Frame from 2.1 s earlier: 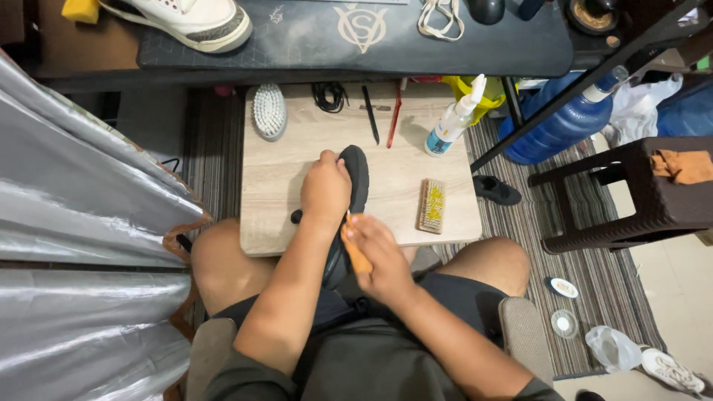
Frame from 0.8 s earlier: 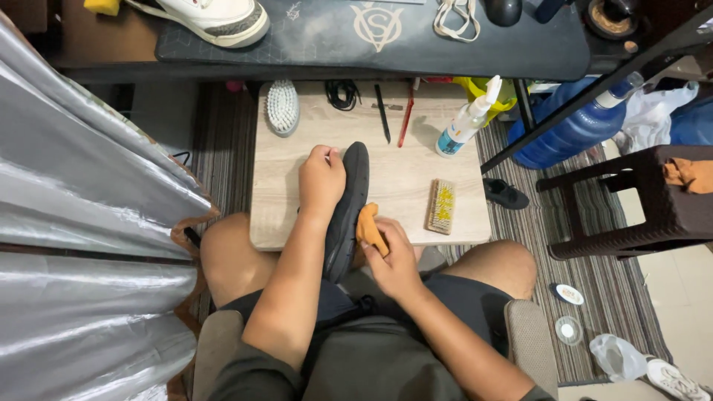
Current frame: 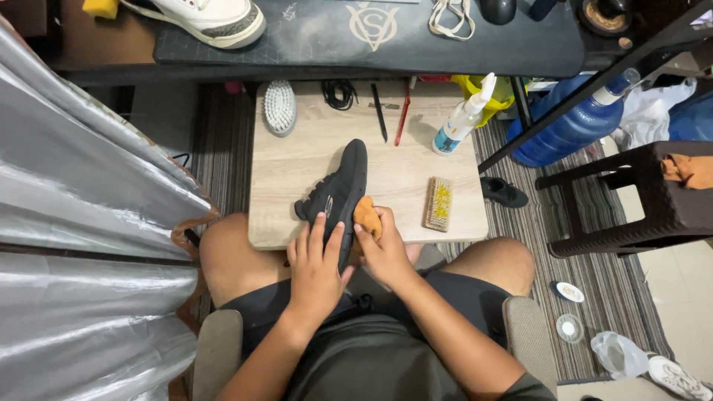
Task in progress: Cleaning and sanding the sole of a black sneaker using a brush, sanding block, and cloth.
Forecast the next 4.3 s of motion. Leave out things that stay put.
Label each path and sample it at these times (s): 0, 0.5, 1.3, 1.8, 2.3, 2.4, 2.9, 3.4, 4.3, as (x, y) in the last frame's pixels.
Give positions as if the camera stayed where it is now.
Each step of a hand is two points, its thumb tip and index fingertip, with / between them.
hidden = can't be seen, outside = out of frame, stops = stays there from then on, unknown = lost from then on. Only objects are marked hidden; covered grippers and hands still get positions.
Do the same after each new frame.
black sneaker: (338, 204) (301, 182) (287, 179) (234, 179) (247, 183) (247, 182) (219, 181) (242, 189) (256, 192)
orange cloth: (367, 216) (383, 192) (380, 209) (385, 188) (298, 237) (292, 250) (378, 173) (282, 244) (401, 214)
left hand: (349, 269)/(342, 223) (280, 202)/(261, 179) (290, 210)/(232, 192) (235, 221)/(142, 223) (248, 227)/(151, 225) (248, 225)/(152, 225) (222, 227)/(118, 234) (238, 250)/(132, 244) (250, 252)/(150, 240)
right hand: (358, 228)/(366, 214) (387, 212)/(388, 184) (388, 196)/(402, 178) (352, 200)/(373, 171) (279, 281)/(269, 241) (276, 276)/(264, 254) (384, 192)/(382, 161) (266, 262)/(264, 259) (418, 233)/(403, 202)

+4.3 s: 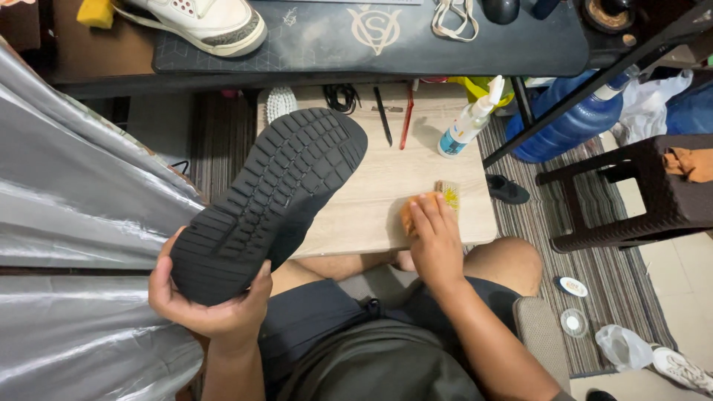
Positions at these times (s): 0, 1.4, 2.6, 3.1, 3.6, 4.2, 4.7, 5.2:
black sneaker: (270, 204) (284, 209) (296, 208) (362, 205) (359, 200) (362, 200) (361, 198) (366, 201)
orange cloth: (410, 216) hidden hidden (447, 208) (383, 211) (363, 228) (363, 228) (355, 239)
left hand: (266, 266)/(164, 259) (272, 277)/(165, 273) (289, 279)/(187, 258) (354, 244)/(310, 210) (355, 241)/(310, 198) (350, 244)/(308, 200) (363, 260)/(303, 199) (366, 266)/(307, 201)
right hand: (428, 235)/(413, 205) (335, 209)/(330, 182) (343, 254)/(322, 243) (452, 210)/(447, 192) (381, 233)/(375, 214) (359, 262)/(352, 233) (354, 258)/(354, 226) (369, 266)/(355, 230)

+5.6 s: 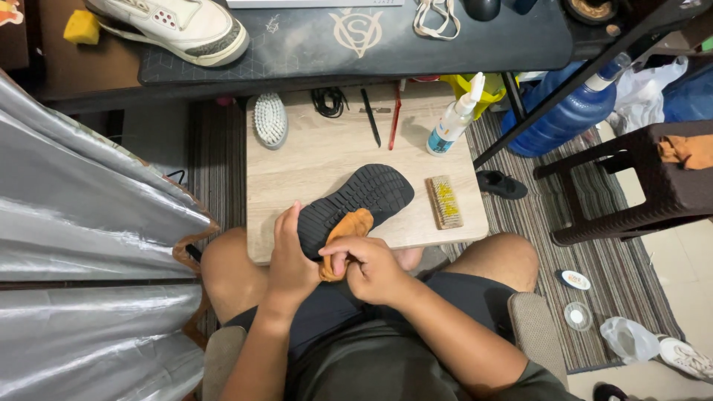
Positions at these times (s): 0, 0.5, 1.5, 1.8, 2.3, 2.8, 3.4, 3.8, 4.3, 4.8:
orange cloth: (345, 237) (389, 206) (389, 205) (388, 204) (364, 225) hidden hidden hidden hidden (376, 199)
left hand: (336, 255)/(293, 203) (353, 256)/(315, 205) (356, 266)/(310, 209) (352, 259)/(313, 212) (351, 257)/(316, 214) stops
right hand: (352, 261)/(321, 254) (412, 205)/(402, 187) (386, 218)/(383, 201) (391, 217)/(383, 207) (364, 228)/(368, 225) (352, 241)/(353, 239) (361, 224)/(362, 227) (367, 213)/(367, 212) (350, 235)/(352, 233) (377, 201)/(377, 199)

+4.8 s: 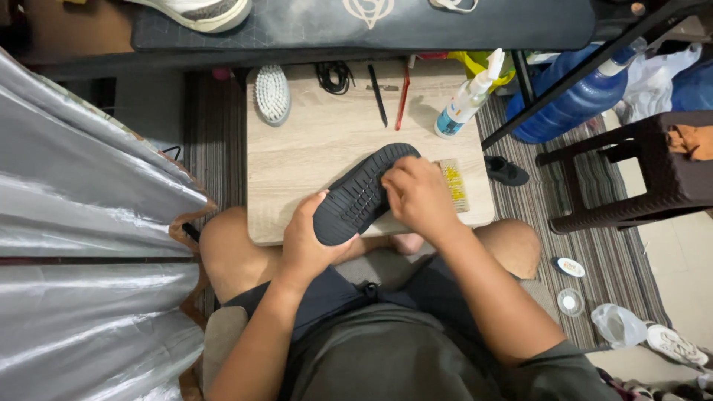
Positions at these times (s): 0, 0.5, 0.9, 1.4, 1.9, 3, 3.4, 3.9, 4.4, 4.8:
orange cloth: (385, 180) (387, 178) (388, 176) (389, 174) hidden (375, 231) (401, 174) (384, 178) (375, 184) (367, 188)
left hand: (354, 237)/(322, 196) (347, 238)/(321, 194) (356, 236)/(325, 192) (355, 235)/(323, 192) (353, 235)/(322, 192) (348, 241)/(331, 187) (348, 234)/(334, 173) (356, 227)/(332, 174) (342, 223)/(332, 174) (347, 226)/(331, 176)
right hand: (386, 183)/(386, 181) (351, 230)/(353, 228) (358, 218)/(361, 214) (391, 175)/(391, 170) (361, 206)/(363, 208) (366, 234)/(370, 215) (398, 174)/(396, 163) (385, 186)/(382, 174) (350, 207)/(352, 203) (352, 201)/(357, 202)

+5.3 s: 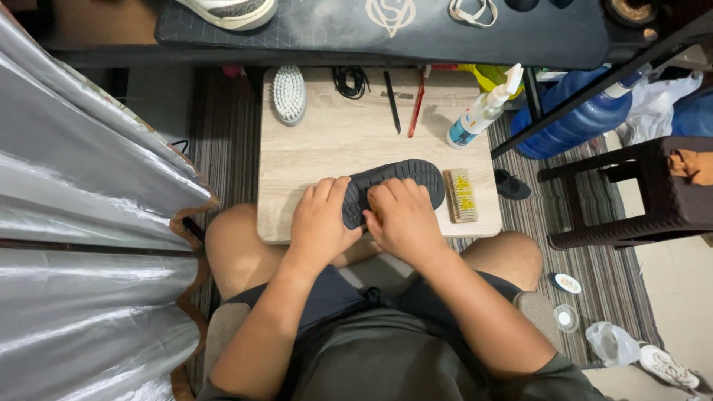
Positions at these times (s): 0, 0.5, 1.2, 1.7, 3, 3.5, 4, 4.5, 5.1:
orange cloth: (372, 197) (386, 189) (382, 198) (374, 196) (373, 202) (370, 200) (373, 199) (379, 192) (348, 219)
left hand: (357, 231)/(346, 179) (360, 229)/(348, 178) (360, 229)/(347, 178) (357, 229)/(347, 178) (358, 227)/(348, 178) (355, 230)/(347, 178) (361, 226)/(346, 177) (359, 226)/(348, 178) (341, 223)/(346, 178)
right hand: (369, 215)/(374, 201) (387, 197)/(390, 179) (380, 206)/(386, 198) (371, 203)/(378, 191) (366, 206)/(373, 196) (367, 207)/(374, 195) (365, 206)/(369, 191) (374, 202)/(382, 192) (341, 224)/(347, 209)

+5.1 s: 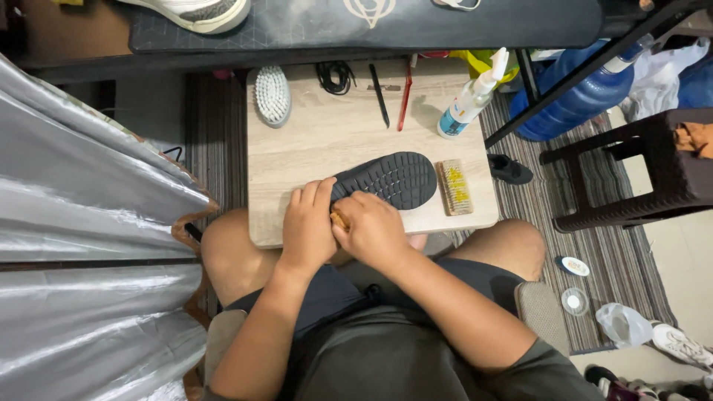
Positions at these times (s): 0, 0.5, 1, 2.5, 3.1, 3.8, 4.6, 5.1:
orange cloth: (339, 219) (379, 184) (344, 213) (389, 184) (352, 205) (341, 219) (359, 200) (404, 235)
left hand: (332, 225)/(333, 179) (351, 227)/(335, 177) (338, 219)/(334, 177) (354, 224)/(337, 175) (341, 219)/(336, 175) (336, 220)/(335, 176) (351, 218)/(336, 173) (361, 229)/(335, 171)
right hand: (332, 226)/(337, 210) (375, 192)/(383, 178) (337, 221)/(341, 205) (383, 186)/(392, 170) (348, 213)/(352, 200) (334, 222)/(339, 210) (355, 201)/(359, 197) (413, 230)/(408, 205)

